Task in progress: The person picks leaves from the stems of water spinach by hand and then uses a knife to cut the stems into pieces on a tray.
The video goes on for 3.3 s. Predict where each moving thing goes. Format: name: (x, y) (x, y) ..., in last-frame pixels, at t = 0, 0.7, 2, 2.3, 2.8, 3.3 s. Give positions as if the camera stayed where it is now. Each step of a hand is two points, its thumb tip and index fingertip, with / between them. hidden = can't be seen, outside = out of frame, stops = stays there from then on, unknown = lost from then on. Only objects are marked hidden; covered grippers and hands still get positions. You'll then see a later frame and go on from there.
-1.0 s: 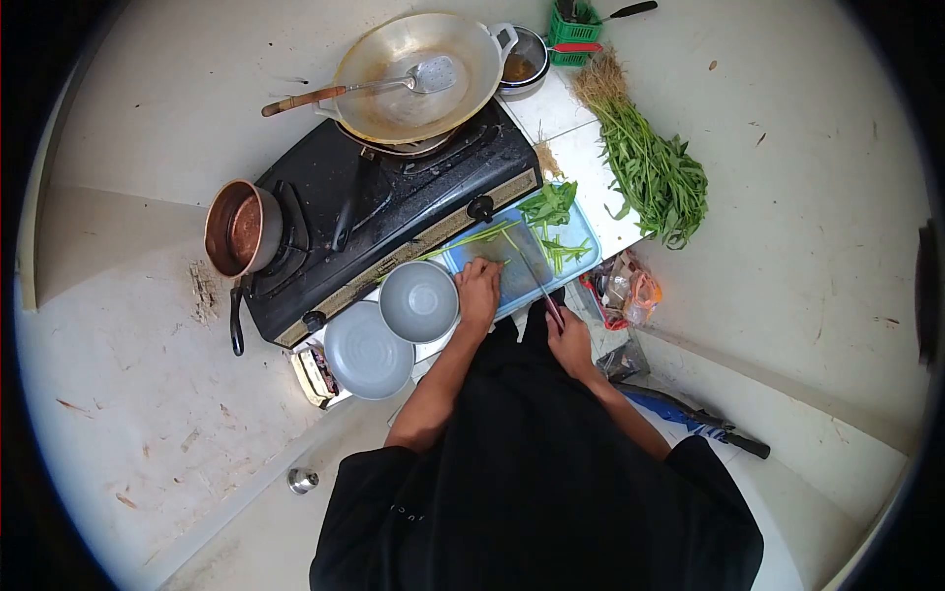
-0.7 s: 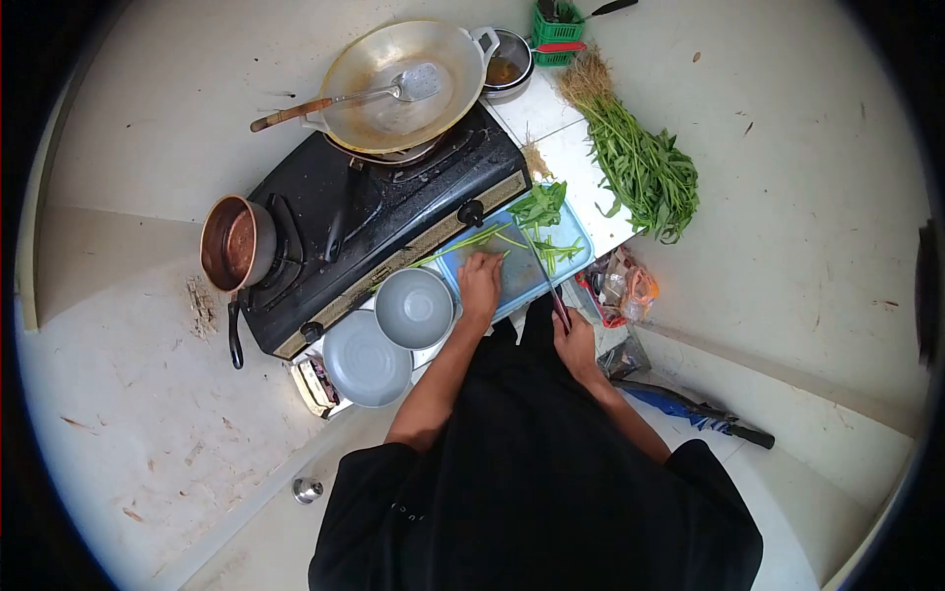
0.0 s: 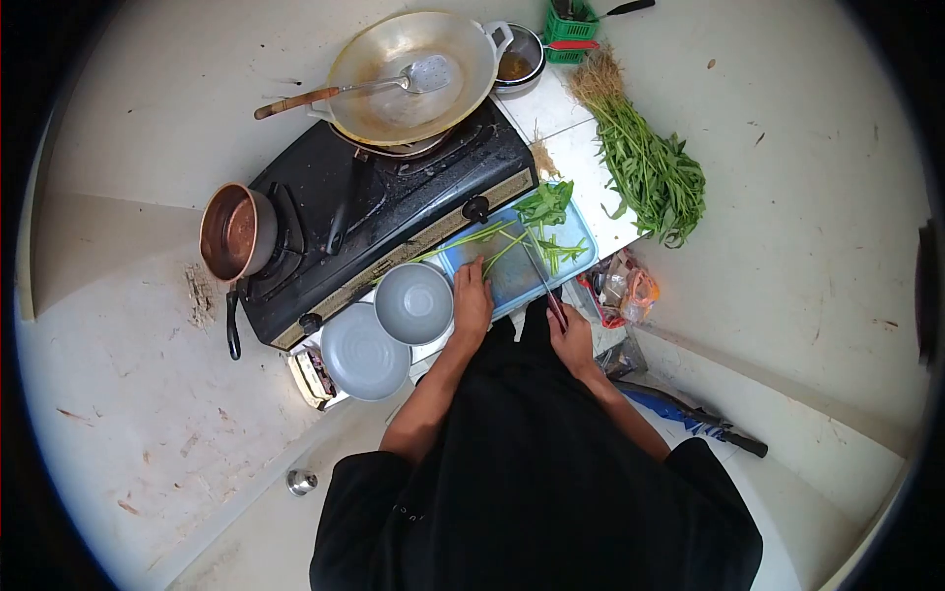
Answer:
kitchen knife with dark red handle: (546, 290) (538, 291) (537, 297) (533, 296) stops
left hand: (487, 278)/(481, 251) (487, 266)/(487, 262) (498, 266)/(494, 261) stops

